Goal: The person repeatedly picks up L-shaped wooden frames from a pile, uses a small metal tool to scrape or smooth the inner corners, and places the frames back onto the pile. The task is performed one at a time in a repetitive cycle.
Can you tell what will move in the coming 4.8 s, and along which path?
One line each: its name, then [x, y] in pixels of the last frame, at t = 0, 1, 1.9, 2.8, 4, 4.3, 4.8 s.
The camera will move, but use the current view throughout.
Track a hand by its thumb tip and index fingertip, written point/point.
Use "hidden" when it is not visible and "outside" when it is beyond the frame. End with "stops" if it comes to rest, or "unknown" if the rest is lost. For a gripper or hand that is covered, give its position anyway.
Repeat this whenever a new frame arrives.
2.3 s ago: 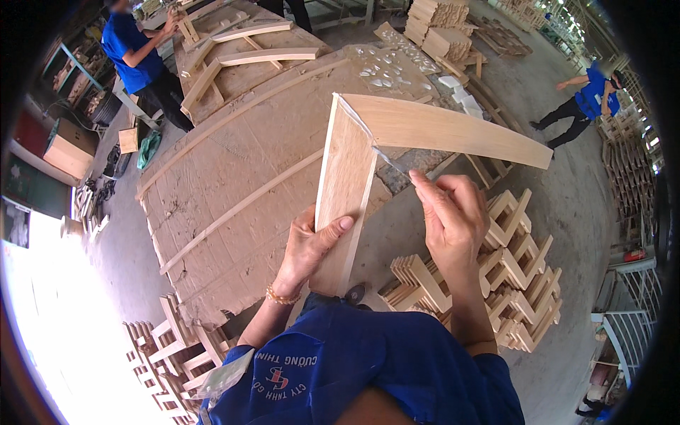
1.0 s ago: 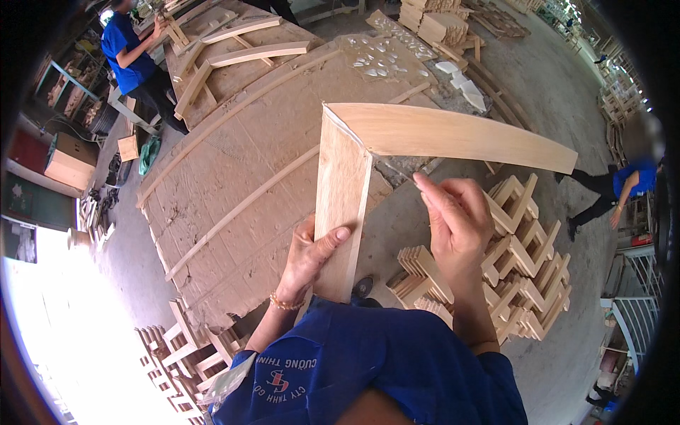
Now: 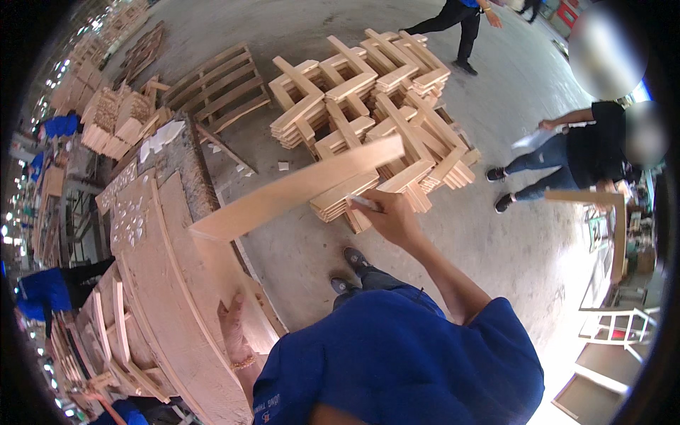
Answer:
L-shaped wooden frame: [255, 210] [490, 177] [460, 139] [486, 138] [475, 200] [506, 270] [499, 353]
small metal scraper: [363, 202] [512, 218] [504, 168] [522, 159] hidden hidden [493, 290]
left hand: [240, 295]/[238, 285] [394, 155]/[386, 150] [459, 179]/[452, 176] [511, 148]/[499, 147] [488, 177]/[474, 197] [509, 236]/[494, 248] [490, 331]/[481, 329]
right hand: [358, 210]/[357, 201] [510, 232]/[490, 228] [503, 175]/[488, 174] [524, 170]/[510, 167] [491, 163]/[486, 168] [504, 199]/[496, 199] [501, 281]/[485, 296]

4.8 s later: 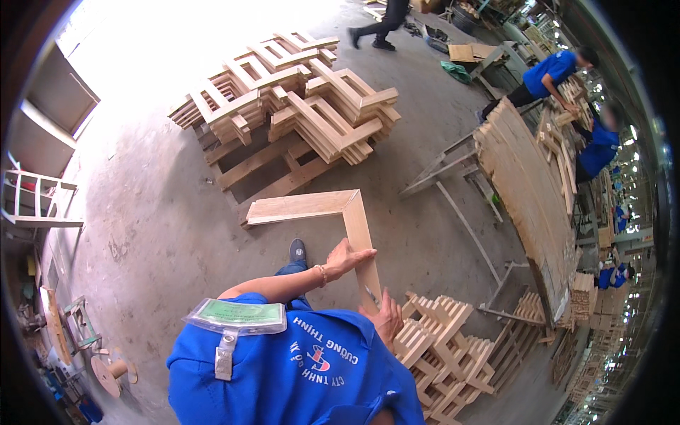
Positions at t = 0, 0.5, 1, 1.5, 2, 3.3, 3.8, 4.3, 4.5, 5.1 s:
L-shaped wooden frame: [356, 221] [352, 118] [329, 95] [323, 103] [327, 102] [334, 105] stops
small metal scraper: [373, 296] [362, 186] [353, 124] [344, 133] [343, 132] hidden hidden [550, 209] [562, 209] hidden
left hand: [373, 251]/[360, 245] [263, 206]/[256, 207] [275, 272]/[271, 279] [287, 248]/[281, 260] [287, 229]/[280, 239] [329, 147]/[325, 157] [368, 149]/[361, 154] [388, 116]/[381, 118] [397, 117]/[389, 122] [429, 144]/[419, 147]
right hand: [361, 308]/[386, 289] [369, 173]/[379, 161] [349, 129]/[353, 122] [345, 135]/[349, 129] [345, 133]/[349, 127] [470, 239]/[464, 242] [538, 256]/[534, 253] [547, 202]/[543, 197] [560, 201]/[556, 195] [563, 183]/[556, 183]

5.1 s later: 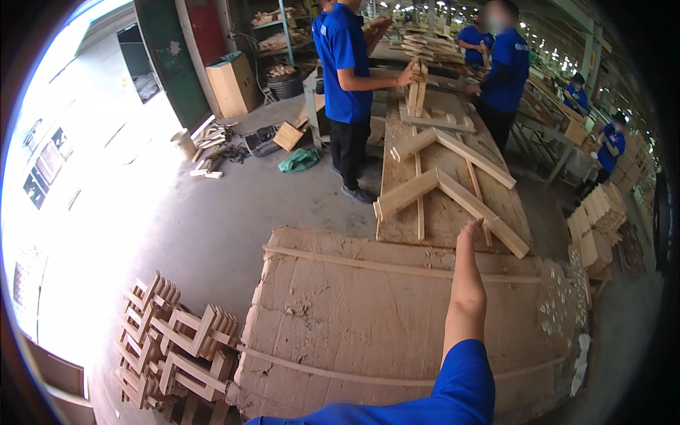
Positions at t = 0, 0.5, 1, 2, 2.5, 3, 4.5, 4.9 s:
small metal scraper: hidden hidden [474, 140] [180, 405] [191, 419] [187, 414] [180, 403] [228, 418]
L-shaped wooden frame: [455, 191] [451, 189] [382, 174] [173, 395] [179, 397] [177, 401] [148, 379] outside
left hand: [227, 404]/[227, 407] [225, 421]/[225, 424] [206, 371]/[207, 365] [139, 380]/[151, 373] [143, 379]/[158, 373] [147, 384]/[159, 376] [133, 394]/[140, 382] outside
right hand: [481, 215]/[472, 221] [481, 205]/[476, 212] [453, 135]/[442, 140] [194, 409]/[178, 402] [206, 422]/[194, 418] [203, 420]/[189, 414] [196, 408]/[183, 405] outside/[235, 419]

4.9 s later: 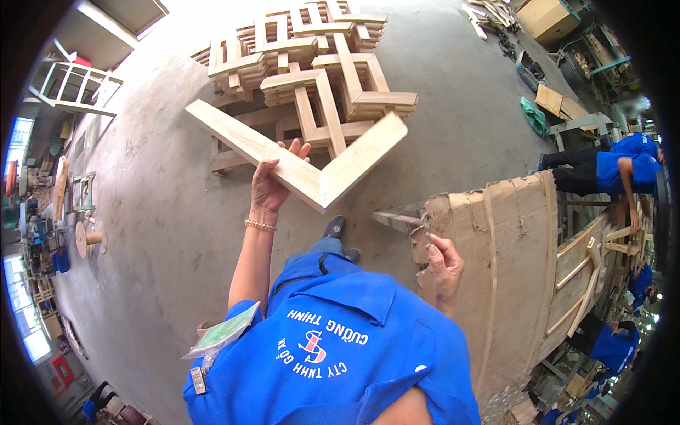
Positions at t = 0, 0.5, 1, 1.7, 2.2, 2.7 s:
small metal scraper: [426, 226] [445, 243] [441, 247] [395, 159] [382, 138] [364, 171]
L-shaped wooden frame: [297, 175] [279, 203] [261, 199] [286, 133] [301, 112] [301, 113]
left hand: [277, 158]/[284, 139] [258, 193]/[263, 144] [257, 191]/[255, 144] [292, 120]/[289, 124] [308, 110]/[299, 112] [310, 113]/[305, 112]
right hand: [433, 246]/[431, 234] [440, 256]/[437, 245] [430, 255]/[427, 246] [386, 155]/[380, 160] [374, 134]/[372, 139] [356, 166]/[356, 168]

